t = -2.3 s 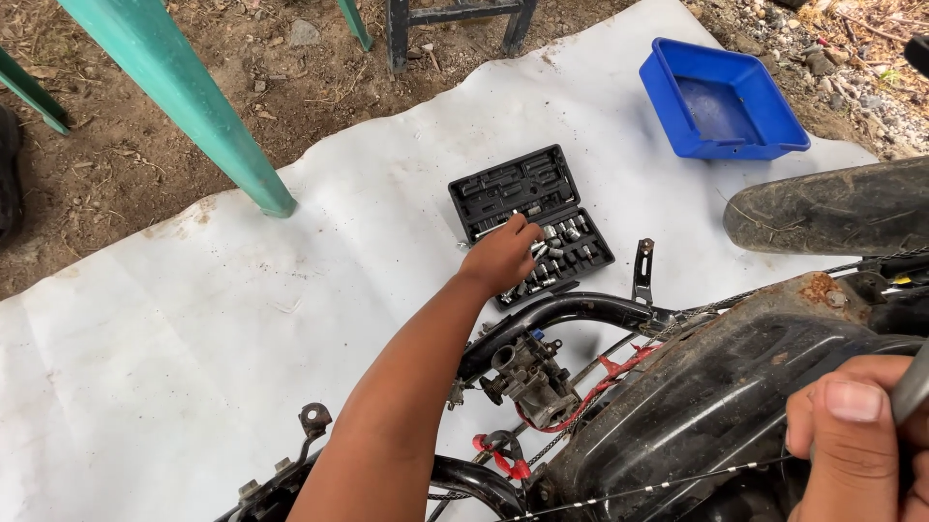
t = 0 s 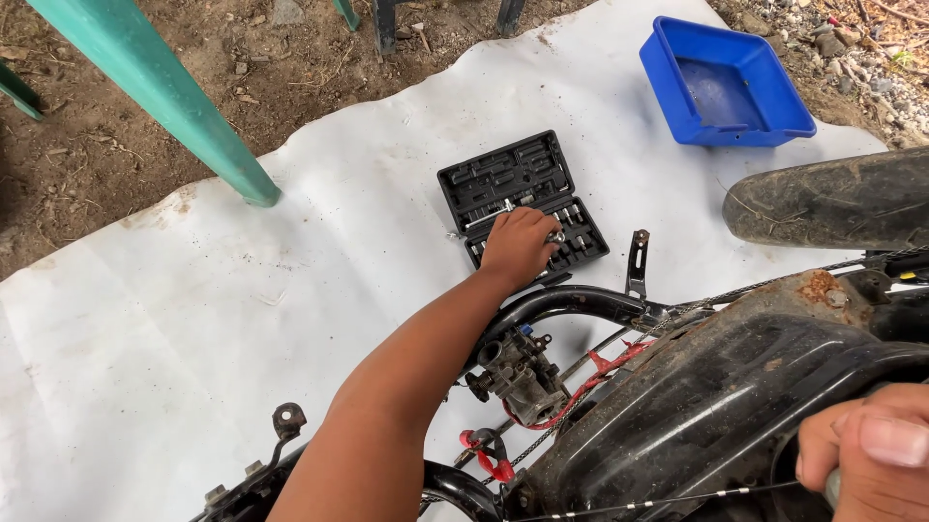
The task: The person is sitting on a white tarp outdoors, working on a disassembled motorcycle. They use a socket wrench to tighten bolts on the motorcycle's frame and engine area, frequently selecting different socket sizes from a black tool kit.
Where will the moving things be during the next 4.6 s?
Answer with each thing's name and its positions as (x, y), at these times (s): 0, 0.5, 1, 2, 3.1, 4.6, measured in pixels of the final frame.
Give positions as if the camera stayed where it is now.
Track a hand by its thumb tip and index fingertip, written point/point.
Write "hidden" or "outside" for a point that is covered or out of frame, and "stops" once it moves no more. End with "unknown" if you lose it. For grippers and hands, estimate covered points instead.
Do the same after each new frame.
silver socket wrench handle: (838, 484) (869, 350) (805, 324) (853, 378) (690, 419) outside
small chrome socket: hidden hidden hidden hidden (530, 288) outside
left hand: (553, 247)/(555, 231) (445, 245)/(446, 240) (184, 380)/(165, 374) (507, 210)/(527, 197) (543, 314)/(527, 267) outside
right hand: (927, 394)/(907, 409) (805, 365)/(806, 389) (754, 355)/(767, 364) (770, 375)/(767, 410) (652, 424)/(672, 431) outside

